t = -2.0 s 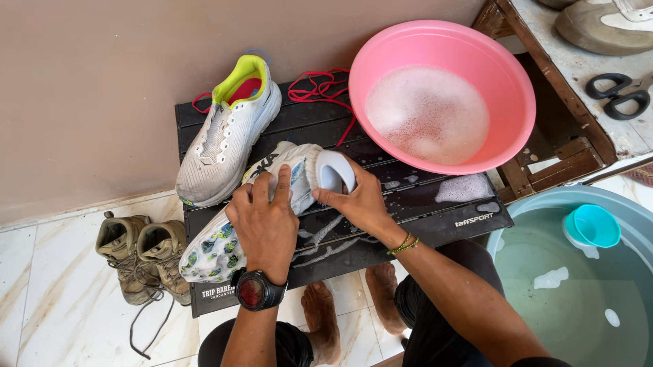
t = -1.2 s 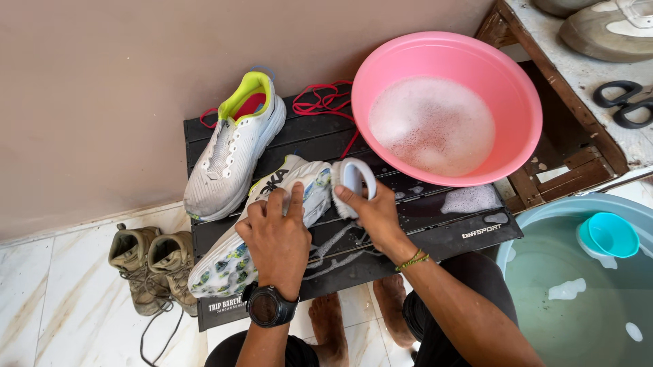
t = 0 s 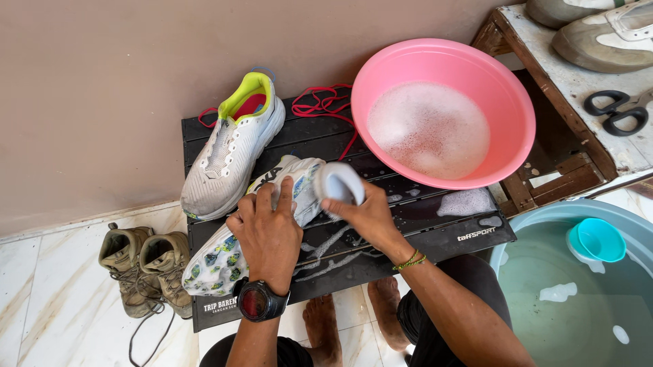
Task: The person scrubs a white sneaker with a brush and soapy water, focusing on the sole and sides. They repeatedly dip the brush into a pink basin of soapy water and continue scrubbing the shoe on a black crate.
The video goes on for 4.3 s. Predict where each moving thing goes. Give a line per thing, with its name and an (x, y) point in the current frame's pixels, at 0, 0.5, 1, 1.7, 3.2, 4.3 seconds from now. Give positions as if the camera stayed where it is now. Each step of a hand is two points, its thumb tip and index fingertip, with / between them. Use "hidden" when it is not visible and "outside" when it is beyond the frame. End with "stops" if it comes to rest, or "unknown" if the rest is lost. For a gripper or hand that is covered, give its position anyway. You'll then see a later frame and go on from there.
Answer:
right hand: (322, 203)/(334, 187) (322, 207)/(342, 181) (323, 201)/(345, 170) (326, 189)/(340, 184) (330, 183)/(341, 163) (320, 196)/(340, 189)

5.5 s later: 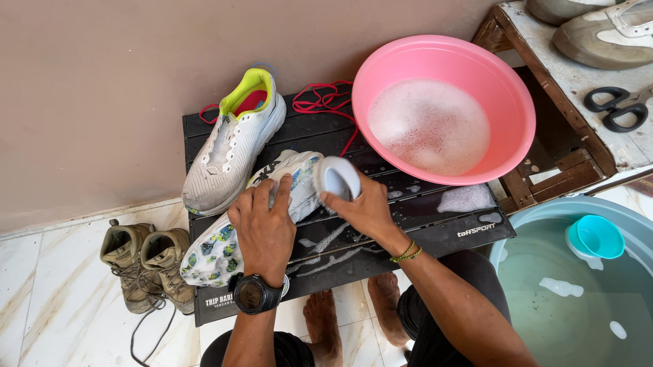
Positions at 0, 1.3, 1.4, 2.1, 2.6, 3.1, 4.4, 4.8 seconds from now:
white scrub brush with loop handle: (336, 180) (339, 179) (331, 185) (337, 181) (348, 173) (353, 178) (349, 177) (346, 182)
left hand: (287, 195)/(285, 176) (289, 196)/(288, 177) (288, 196)/(288, 177) (284, 197)/(283, 176) (287, 197)/(276, 175) (283, 209)/(274, 185) (314, 219)/(296, 170) (318, 207)/(297, 170)
right hand: (325, 194)/(344, 166) (327, 191)/(345, 173) (317, 203)/(334, 170) (329, 205)/(336, 171) (337, 192)/(353, 163) (341, 199)/(353, 164) (336, 195)/(345, 153) (332, 202)/(339, 160)

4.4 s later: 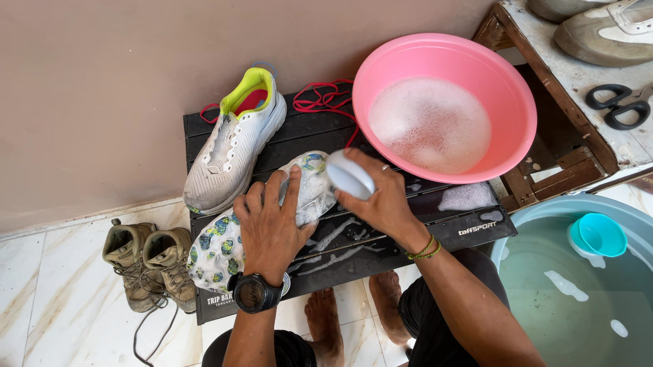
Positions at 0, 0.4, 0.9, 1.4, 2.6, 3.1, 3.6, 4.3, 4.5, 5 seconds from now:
white scrub brush with loop handle: (349, 175) (346, 180) (352, 168) (347, 171) (341, 181) (344, 162) (349, 157) (348, 173) stops
left hand: (314, 218)/(296, 168) (319, 206)/(297, 169) (320, 208)/(298, 170) (320, 209)/(298, 170) (320, 210)/(299, 169) (318, 210)/(297, 169) (320, 210)/(299, 170) (297, 242)/(296, 182) (326, 228)/(297, 173) (332, 224)/(303, 178)
right hand: (336, 193)/(345, 151) (332, 200)/(339, 159) (341, 184)/(348, 142) (337, 189)/(340, 148) (333, 201)/(332, 160) (334, 179)/(347, 140) (340, 175)/(354, 137) (338, 195)/(343, 152) (345, 190)/(347, 150) (332, 184)/(352, 144)

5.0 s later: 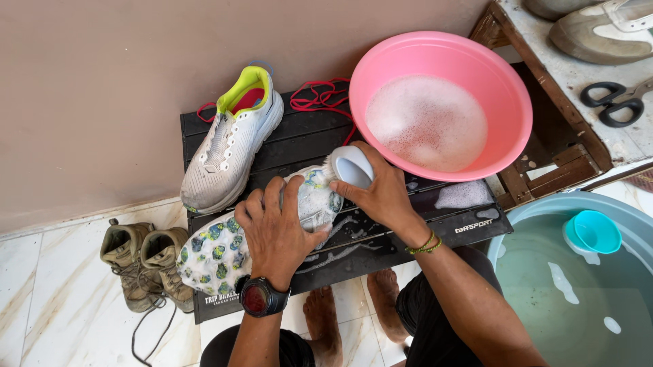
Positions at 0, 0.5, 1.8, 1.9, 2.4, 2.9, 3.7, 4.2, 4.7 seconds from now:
white scrub brush with loop handle: (349, 168) (347, 169) (351, 169) (354, 170) (343, 175) (352, 173) (354, 170) (347, 184) (352, 193)
left hand: (329, 222)/(300, 177) (330, 223)/(302, 181) (329, 219)/(304, 180) (328, 218)/(304, 180) (329, 218)/(304, 181) (328, 217)/(304, 180) (327, 219)/(302, 177) (307, 223)/(293, 169) (297, 241)/(293, 174)
right hand: (329, 182)/(349, 142) (328, 179)/(346, 140) (329, 177)/(348, 144) (333, 173)/(355, 144) (324, 192)/(342, 151) (333, 182)/(354, 150) (334, 181)/(354, 143) (337, 209)/(336, 166) (348, 221)/(338, 178)

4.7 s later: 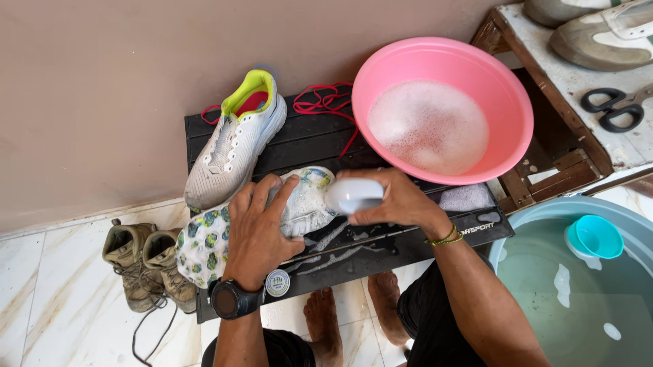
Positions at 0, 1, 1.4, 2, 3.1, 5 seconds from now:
soapy white sneaker with blue-green patterned sole: (256, 225) (255, 227) (257, 226) (255, 227) (251, 181) (223, 282)
white scrub brush with loop handle: (354, 196) (349, 210) (352, 190) (356, 206) (369, 179) (315, 191)
left hand: (299, 243)/(296, 176) (308, 238)/(297, 178) (310, 241)/(297, 176) (305, 240)/(295, 177) (259, 194)/(166, 221) (223, 324)/(180, 339)
right hand: (350, 224)/(340, 181) (345, 239)/(334, 202) (344, 217)/(341, 175) (351, 234)/(340, 193) (352, 183)/(369, 156) (319, 205)/(323, 181)

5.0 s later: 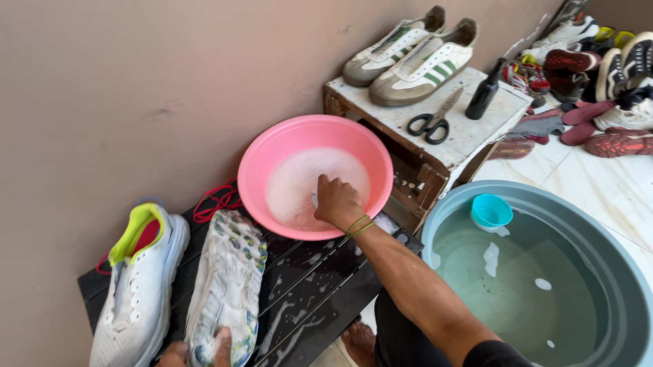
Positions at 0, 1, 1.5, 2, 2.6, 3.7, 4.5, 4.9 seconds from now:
soapy white sneaker with blue-green patterned sole: (227, 291) (236, 278) (317, 193) (319, 186) (320, 192) (318, 200) (310, 200) (314, 194)
white scrub brush with loop handle: (317, 199) (311, 198) (318, 204) (325, 206) (318, 216) (331, 194) (344, 183) (326, 210)
left hand: (227, 333)/(185, 348) (233, 319)/(200, 311) (302, 244)/(286, 213) (307, 242)/(289, 202) (297, 249)/(289, 209) (285, 249)/(282, 205) (282, 224)/(271, 197) (281, 218)/(275, 198)
right hand: (321, 212)/(325, 188) (302, 205)/(308, 173) (309, 226)/(314, 173) (319, 230)/(318, 181) (314, 236)/(311, 189) (328, 216)/(323, 174) (332, 207)/(334, 171) (322, 224)/(319, 189)

